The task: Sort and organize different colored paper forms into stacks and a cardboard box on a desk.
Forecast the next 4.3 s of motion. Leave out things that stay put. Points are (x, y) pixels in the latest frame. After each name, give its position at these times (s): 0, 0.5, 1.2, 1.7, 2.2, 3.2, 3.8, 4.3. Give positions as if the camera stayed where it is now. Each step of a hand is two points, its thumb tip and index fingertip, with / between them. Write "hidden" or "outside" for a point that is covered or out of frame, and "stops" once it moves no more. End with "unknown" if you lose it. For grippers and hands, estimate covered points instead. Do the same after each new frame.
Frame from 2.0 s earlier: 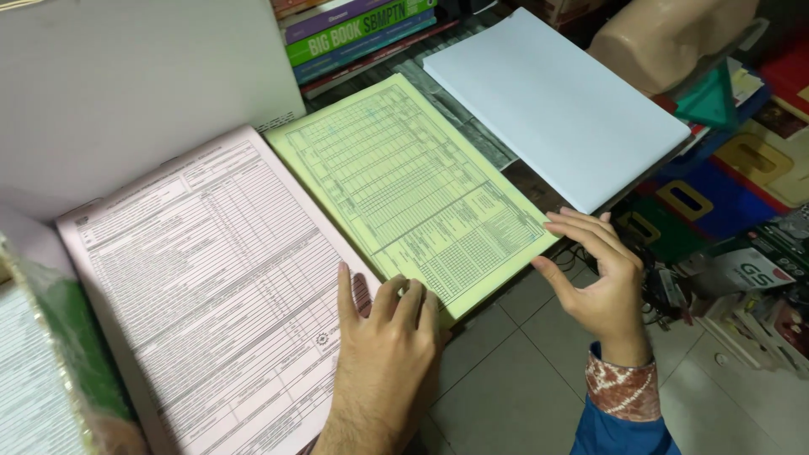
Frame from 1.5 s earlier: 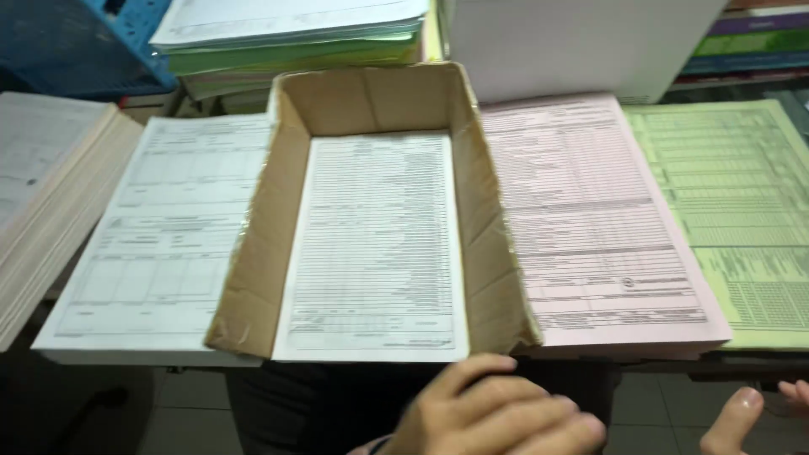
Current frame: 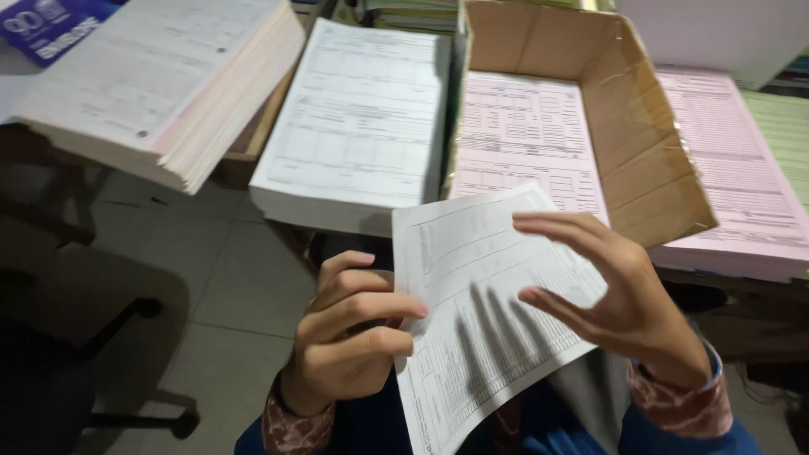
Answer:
white checklist form: (487, 310) (384, 276) (342, 89) (355, 130) (360, 115) stops
pink docket form: (525, 152) (525, 152) (525, 152) (525, 152) (525, 152) (525, 152) (525, 152) (558, 155)
left hand: (401, 326)/(408, 351) (162, 291)/(225, 198) (247, 90)/(217, 46) (288, 104)/(290, 81) (306, 79)/(298, 49) (349, 20)/(316, 3) (515, 277)/(528, 226) (513, 257)/(520, 253)
right hand: (516, 305)/(513, 231) (374, 137)/(378, 151) (412, 37)/outside (384, 182)/(374, 130) (396, 224)/(376, 177) (421, 200)/(412, 120) (564, 261)/(556, 249) (617, 285)/(613, 280)

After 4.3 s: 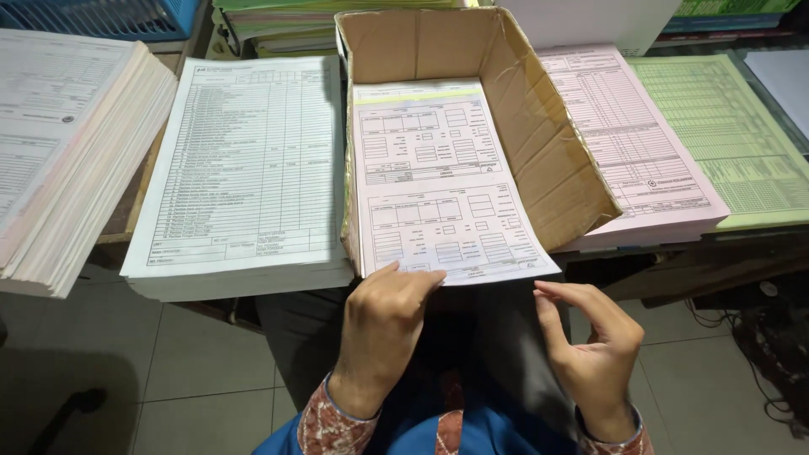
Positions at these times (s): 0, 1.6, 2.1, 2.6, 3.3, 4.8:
pink docket form: (440, 183) (706, 150) (613, 149) (602, 123) (609, 161) (607, 125)
yellow four-panel form: (417, 96) (417, 96) (417, 96) (417, 96) (417, 96) (448, 186)
right hand: (541, 291)/(536, 287) (801, 238)/outside (694, 172)/(721, 146) (701, 204)/(726, 176) (698, 219)/(744, 183) (623, 279)/(637, 264)

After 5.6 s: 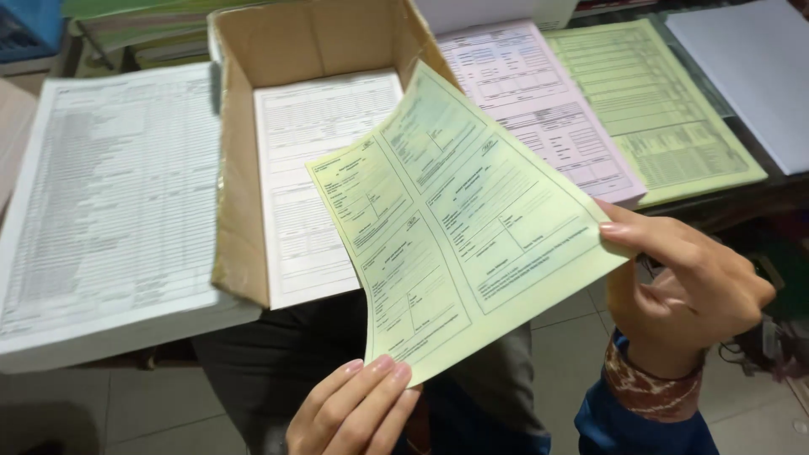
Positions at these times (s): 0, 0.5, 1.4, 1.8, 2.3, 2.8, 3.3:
yellow four-panel form: (436, 221) (680, 103) (634, 104) (645, 98) stops
left hand: (415, 378)/(419, 385) (727, 250)/(732, 231) (679, 177)/(689, 170) (670, 169)/(666, 175) (680, 170)/(674, 173) (672, 171)/(666, 178) (670, 179)/(667, 184)
right hand: (620, 226)/(607, 224) outside (778, 167)/(792, 135) (786, 161)/(803, 133) (773, 19)/(727, 26) (780, 4)/(722, 20) (772, 169)/(783, 144)

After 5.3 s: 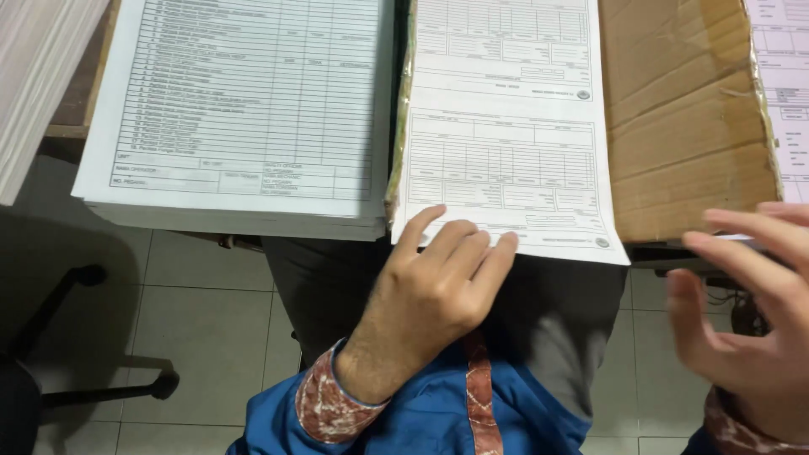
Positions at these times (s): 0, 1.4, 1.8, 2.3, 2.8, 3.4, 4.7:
white form with two tables: (503, 107) (242, 357) (200, 112) (213, 54) (214, 31) (239, 34) (239, 34)
left hand: (498, 242)/(505, 247) (4, 384)/outside (64, 248)/outside (108, 55)/outside (173, 219)/(148, 90) outside outside
right hand: (694, 263)/(697, 244) (215, 181)/(240, 162) outside (317, 172)/(290, 24) (353, 234)/(274, 112) (368, 238)/(300, 93) (367, 238)/(328, 83)

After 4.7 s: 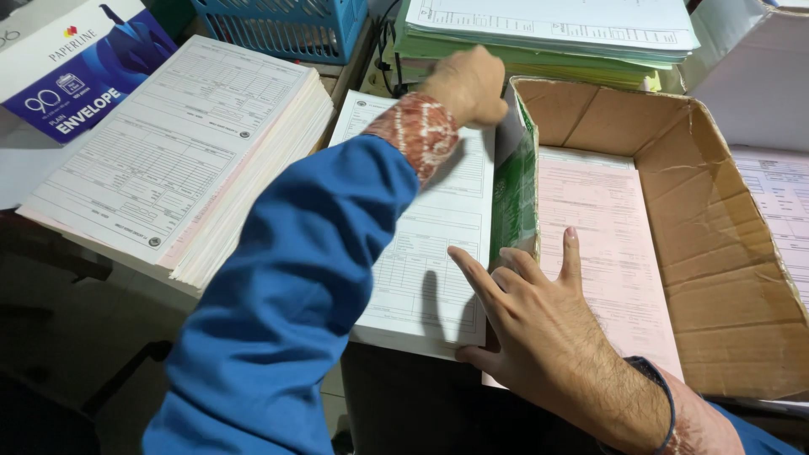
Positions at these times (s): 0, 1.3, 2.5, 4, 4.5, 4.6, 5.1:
pink form with faint print: (600, 246) (600, 246) (600, 246) outside outside outside outside
left hand: (495, 106)/(476, 108) (386, 93)/(351, 79) (560, 403)/(583, 393) outside outside outside (760, 397)/(801, 331)
right hand: (463, 363)/(453, 246) (461, 363)/(459, 249) (678, 437)/(691, 416) outside outside outside outside

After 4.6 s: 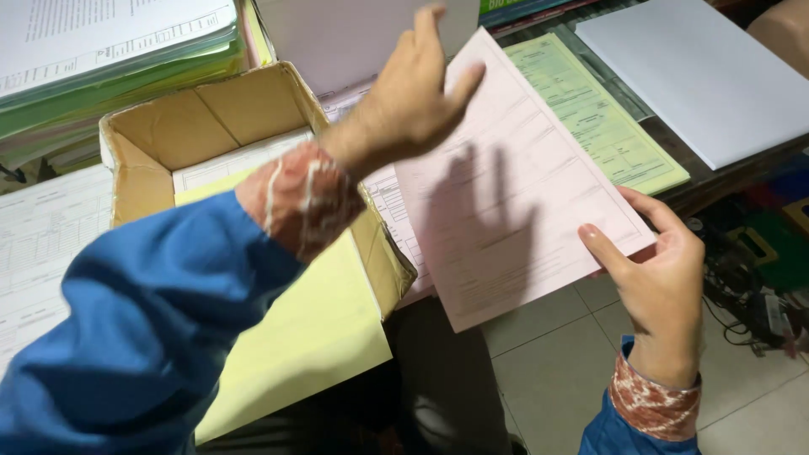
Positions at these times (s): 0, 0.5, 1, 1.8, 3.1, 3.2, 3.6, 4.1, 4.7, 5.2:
pink form with faint print: (512, 183) (424, 152) (417, 153) (421, 164) stops
plain yellow sheet: (303, 316) (303, 316) (303, 316) (262, 258) (490, 218) (531, 206) (651, 234) (644, 136) (567, 124) (565, 108)
left hand: (480, 78)/(444, 35) (451, 277)/(448, 210) (442, 270)/(433, 217) (270, 377)/(281, 340) (629, 370)/(624, 372) (656, 354)/(652, 345) (751, 325)/(755, 298) (731, 231)/(737, 220) (558, 239)/(549, 176) (578, 203)/(586, 193)
right hand: (583, 232)/(611, 195) (520, 194)/(557, 149) (528, 227)/(545, 186) (518, 242)/(533, 221) (679, 316)/(689, 298) (719, 322)/(712, 292) (772, 292)/(777, 278) (760, 215)/(779, 200) (690, 187)/(676, 135) (673, 176)/(682, 117)

